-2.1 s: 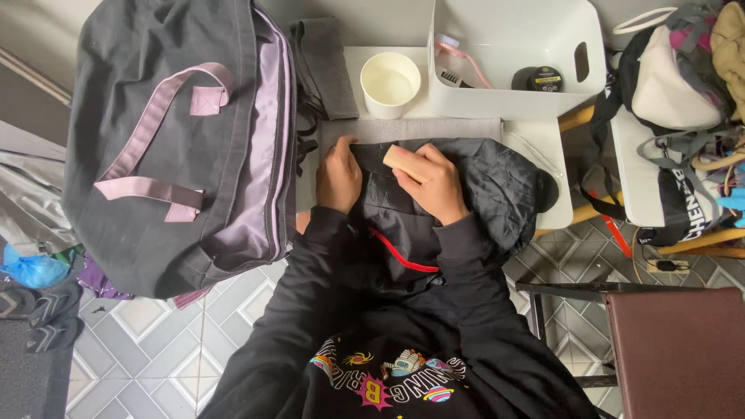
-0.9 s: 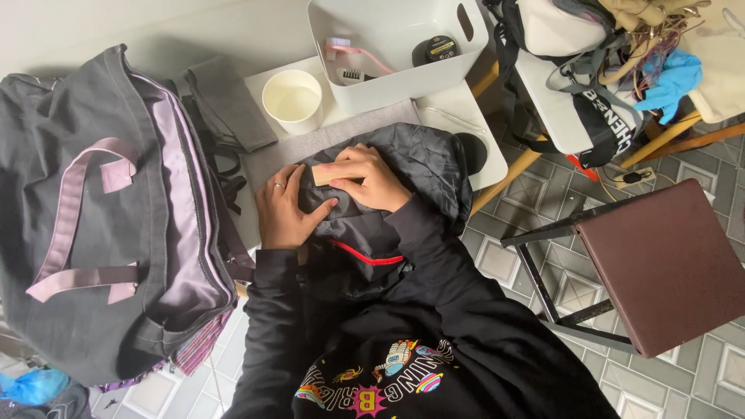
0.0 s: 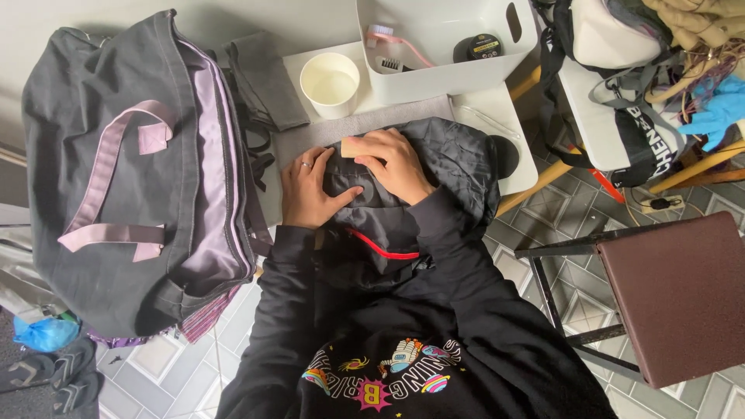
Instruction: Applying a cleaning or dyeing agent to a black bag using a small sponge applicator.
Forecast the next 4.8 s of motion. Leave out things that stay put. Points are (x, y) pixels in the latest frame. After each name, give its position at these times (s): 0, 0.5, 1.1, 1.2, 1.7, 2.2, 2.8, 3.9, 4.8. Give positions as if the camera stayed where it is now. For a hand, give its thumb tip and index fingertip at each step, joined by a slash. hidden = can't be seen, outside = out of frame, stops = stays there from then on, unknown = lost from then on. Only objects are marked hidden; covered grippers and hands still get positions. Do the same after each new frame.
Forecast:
wooden brush with black bristles: (361, 148) (359, 143) (349, 142) (349, 148) (329, 152) (318, 160) (317, 158) (344, 145) (355, 162)
black bag with red zipper: (410, 196) (410, 195) (407, 196) (407, 196) (402, 195) (394, 196) (400, 196) stops
left hand: (360, 190)/(331, 152) (359, 190)/(330, 151) (361, 189)/(330, 149) (359, 190)/(327, 148) (356, 190)/(306, 138) (355, 185)/(278, 137) (357, 186)/(280, 139) (359, 189)/(299, 138) (379, 181)/(320, 129)
right hand: (357, 155)/(348, 146) (354, 151)/(351, 144) (347, 150)/(340, 140) (347, 156)/(338, 143) (328, 162)/(316, 146) (319, 169)/(308, 154) (318, 165)/(306, 152) (343, 156)/(333, 136) (357, 172)/(345, 160)

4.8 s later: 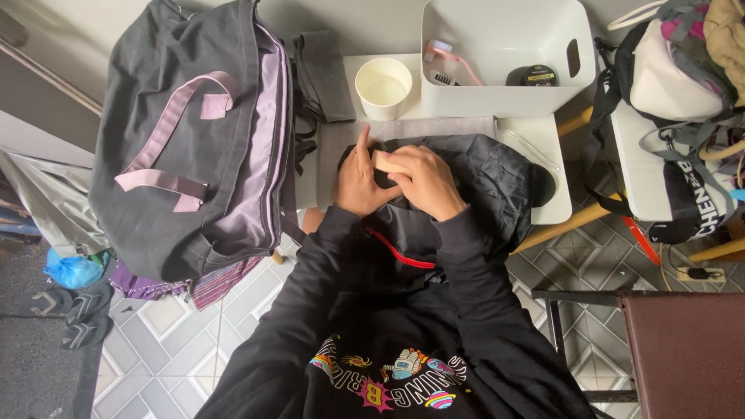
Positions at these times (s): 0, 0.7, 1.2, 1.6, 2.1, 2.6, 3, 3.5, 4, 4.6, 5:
wooden brush with black bristles: (392, 163) (392, 147) (406, 162) (404, 145) (412, 167) (414, 153) (423, 166) (438, 144) (514, 138) (540, 156) (546, 177)
left hand: (411, 186)/(366, 126) (410, 187)/(362, 127) (414, 193)/(387, 144) (413, 190)/(385, 143) (414, 193)/(385, 142) (413, 192)/(385, 142) (414, 192)/(385, 141) (415, 188)/(384, 140) (418, 153)/(413, 135) (419, 154)/(418, 145) (420, 151)/(422, 150)
right hand: (392, 172)/(384, 159) (390, 155)/(388, 147) (406, 170)/(401, 152) (405, 156)/(401, 133) (412, 174)/(405, 155) (412, 158)/(409, 140) (423, 171)/(417, 156) (441, 153)/(438, 128) (511, 148)/(524, 126) (508, 156)/(518, 155) (519, 184)/(523, 165)

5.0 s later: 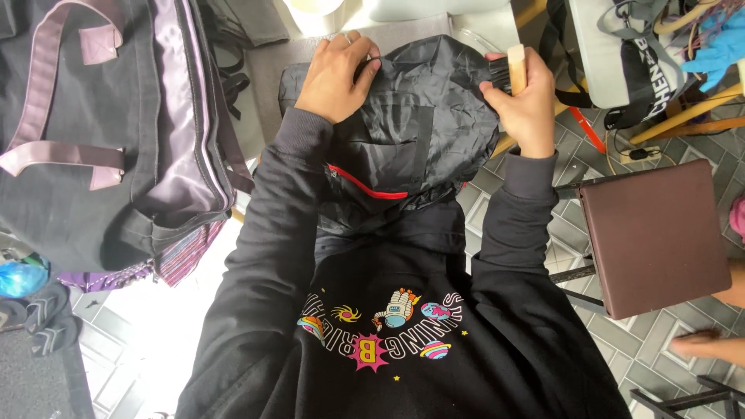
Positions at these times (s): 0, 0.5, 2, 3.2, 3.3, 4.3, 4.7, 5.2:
wooden brush with black bristles: (514, 70) (543, 98) (372, 81) (462, 54) (470, 53) (572, 91) (414, 59) (360, 72)
black bag with red zipper: (393, 128) (393, 155) (383, 130) (379, 129) (379, 129) (394, 137) (387, 123) (386, 125)
left hand: (373, 62)/(375, 60) (348, 90)/(341, 96) (368, 114)/(333, 60) (370, 115)/(334, 56) (369, 114)/(334, 55) (261, 95)/(263, 106) (279, 55)/(287, 54) (322, 95)/(299, 73)
right hand: (486, 84)/(490, 60) (497, 104)/(518, 102) (361, 87)/(362, 58) (450, 56)/(474, 32) (457, 49)/(478, 46) (532, 89)/(573, 81) (394, 69)/(418, 27) (352, 85)/(344, 51)

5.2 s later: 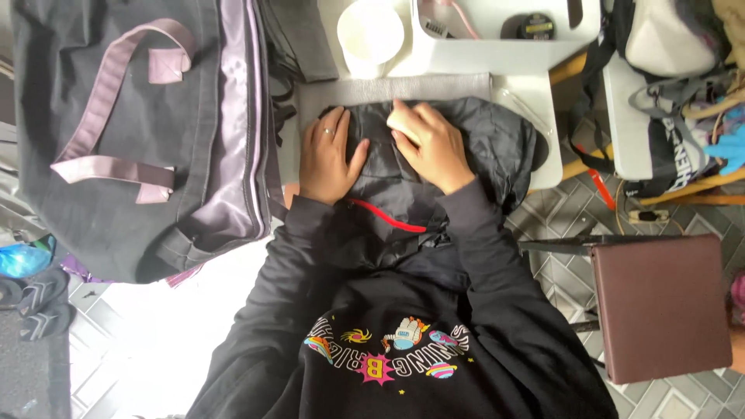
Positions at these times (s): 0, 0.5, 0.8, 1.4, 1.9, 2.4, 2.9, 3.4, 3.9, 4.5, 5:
wooden brush with black bristles: (404, 123) (403, 111) (371, 121) (378, 107) (368, 127) (403, 126) (406, 130) (405, 131) (417, 119) (447, 115) (489, 115)
black bag with red zipper: (421, 175) (423, 167) (419, 165) (423, 165) (426, 170) (429, 173) (424, 164) (423, 161) (418, 161) (418, 158) (423, 161)
left hand: (366, 140)/(347, 116) (367, 144)/(337, 105) (366, 144)/(333, 103) (366, 146)/(324, 96) (384, 167)/(336, 102) (387, 169)/(361, 107) (406, 168)/(382, 112) stops
right hand: (394, 134)/(393, 104) (394, 119)/(397, 93) (366, 125)/(366, 101) (370, 116)/(372, 92) (361, 137)/(355, 117) (395, 136)/(391, 113) (398, 141)/(394, 115) (399, 146)/(394, 116) (409, 130)/(409, 101) (436, 120)/(446, 95) (481, 118)/(493, 99)

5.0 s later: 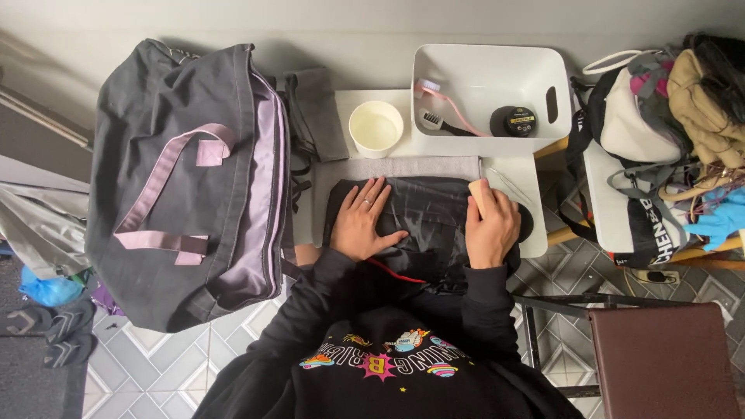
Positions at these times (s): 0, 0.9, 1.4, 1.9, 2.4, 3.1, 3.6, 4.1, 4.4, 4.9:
wooden brush with black bristles: (480, 196) (462, 200) (443, 203) (455, 200) (486, 200) (444, 201) (497, 198) (424, 197) (417, 216) (410, 189)
right hand: (473, 197)/(482, 182) (451, 202)/(464, 186) (433, 206)/(442, 186) (445, 204)/(453, 187) (477, 199)/(488, 187) (434, 206)/(440, 188) (486, 198)/(500, 183) (417, 203)/(421, 185) (409, 222)/(407, 205) (403, 194)/(404, 176)

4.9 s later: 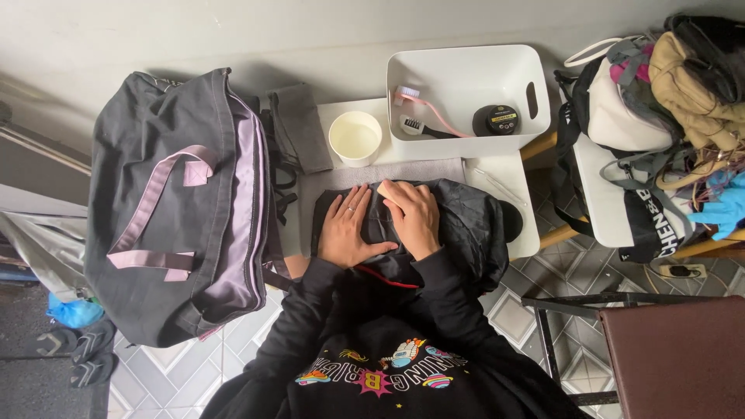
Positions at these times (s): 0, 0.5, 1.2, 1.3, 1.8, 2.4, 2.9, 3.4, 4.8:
wooden brush with black bristles: (391, 194) (390, 216) (387, 195) (380, 199) (351, 205) (338, 221) (352, 217) (383, 203) (346, 204)
black bag with red zipper: (412, 235) (410, 240) (407, 240) (406, 240) (399, 241) (390, 239) (397, 240) (416, 235) (410, 233)
left hand: (397, 249)/(371, 191) (395, 252)/(369, 191) (366, 224)/(347, 194) (360, 227)/(337, 195) (362, 243)/(324, 191) (352, 242)/(304, 184) (355, 244)/(312, 184) (369, 232)/(340, 189) (358, 244)/(319, 183)
right hand: (385, 200)/(385, 181) (386, 227)/(380, 207) (382, 204)/(381, 184) (375, 210)/(374, 189) (349, 214)/(343, 193) (335, 231)/(325, 212) (351, 230)/(343, 208) (378, 212)/(377, 190) (347, 213)/(335, 193)

